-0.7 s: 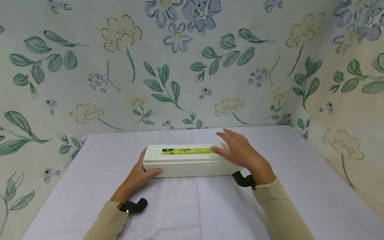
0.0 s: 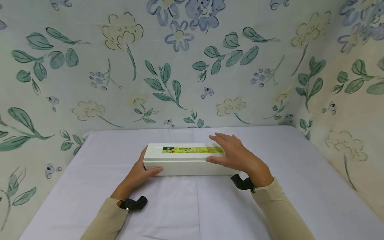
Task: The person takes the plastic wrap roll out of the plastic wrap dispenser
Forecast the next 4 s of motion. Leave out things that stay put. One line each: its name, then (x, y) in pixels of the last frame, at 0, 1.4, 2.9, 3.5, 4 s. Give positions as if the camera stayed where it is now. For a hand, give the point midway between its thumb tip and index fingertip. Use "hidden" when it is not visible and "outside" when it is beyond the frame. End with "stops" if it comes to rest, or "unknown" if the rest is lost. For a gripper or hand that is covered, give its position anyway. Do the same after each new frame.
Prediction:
right hand: (211, 149) (206, 157) stops

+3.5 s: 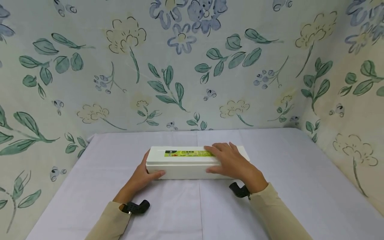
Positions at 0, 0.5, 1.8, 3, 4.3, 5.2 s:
white dispenser lid with yellow-green label: (197, 155) (197, 154) (197, 154) (204, 149) (207, 146) (212, 146)
right hand: (209, 159) (208, 160) (208, 160) (214, 155) (217, 151) (220, 152)

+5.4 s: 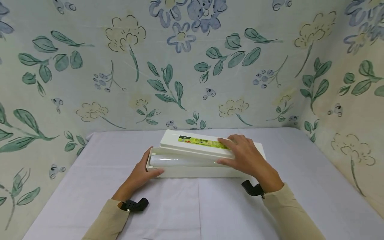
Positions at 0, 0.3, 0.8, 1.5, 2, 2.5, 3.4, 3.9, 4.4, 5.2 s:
white dispenser lid with yellow-green label: (212, 145) (215, 144) (219, 142) (228, 140) (233, 138) (238, 137) (249, 135) (256, 134) (260, 135) (268, 133)
right hand: (221, 151) (224, 151) (228, 149) (235, 146) (240, 144) (244, 143) (255, 140) (263, 138) (268, 138) (275, 137)

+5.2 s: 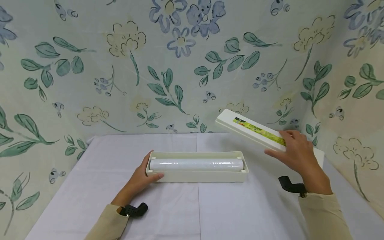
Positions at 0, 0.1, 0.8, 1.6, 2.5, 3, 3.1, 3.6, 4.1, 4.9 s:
white dispenser lid with yellow-green label: (269, 137) (269, 137) (275, 138) (282, 142) (287, 146) (289, 148) (290, 148) (294, 150) (298, 152) (299, 156)
right hand: (276, 141) (276, 141) (279, 142) (288, 146) (295, 152) (296, 153) (296, 153) (301, 157) (305, 159) (306, 163)

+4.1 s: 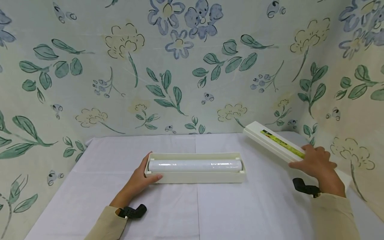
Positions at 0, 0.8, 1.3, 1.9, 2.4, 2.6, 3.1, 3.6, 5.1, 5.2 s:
right hand: (302, 159) (304, 164) (303, 165) (304, 166) (304, 166) (304, 166) (303, 167) (302, 167) (301, 162) (300, 162)

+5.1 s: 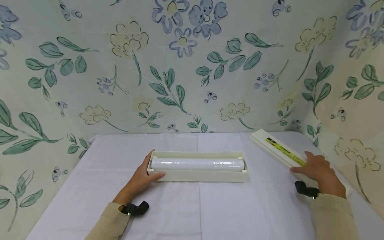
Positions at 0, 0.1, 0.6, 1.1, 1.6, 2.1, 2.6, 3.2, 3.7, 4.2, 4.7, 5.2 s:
right hand: (304, 163) (304, 162) (298, 157) (291, 151) (282, 150) (273, 150) (268, 150) (264, 150) (261, 149) (258, 149) (251, 152) (245, 154)

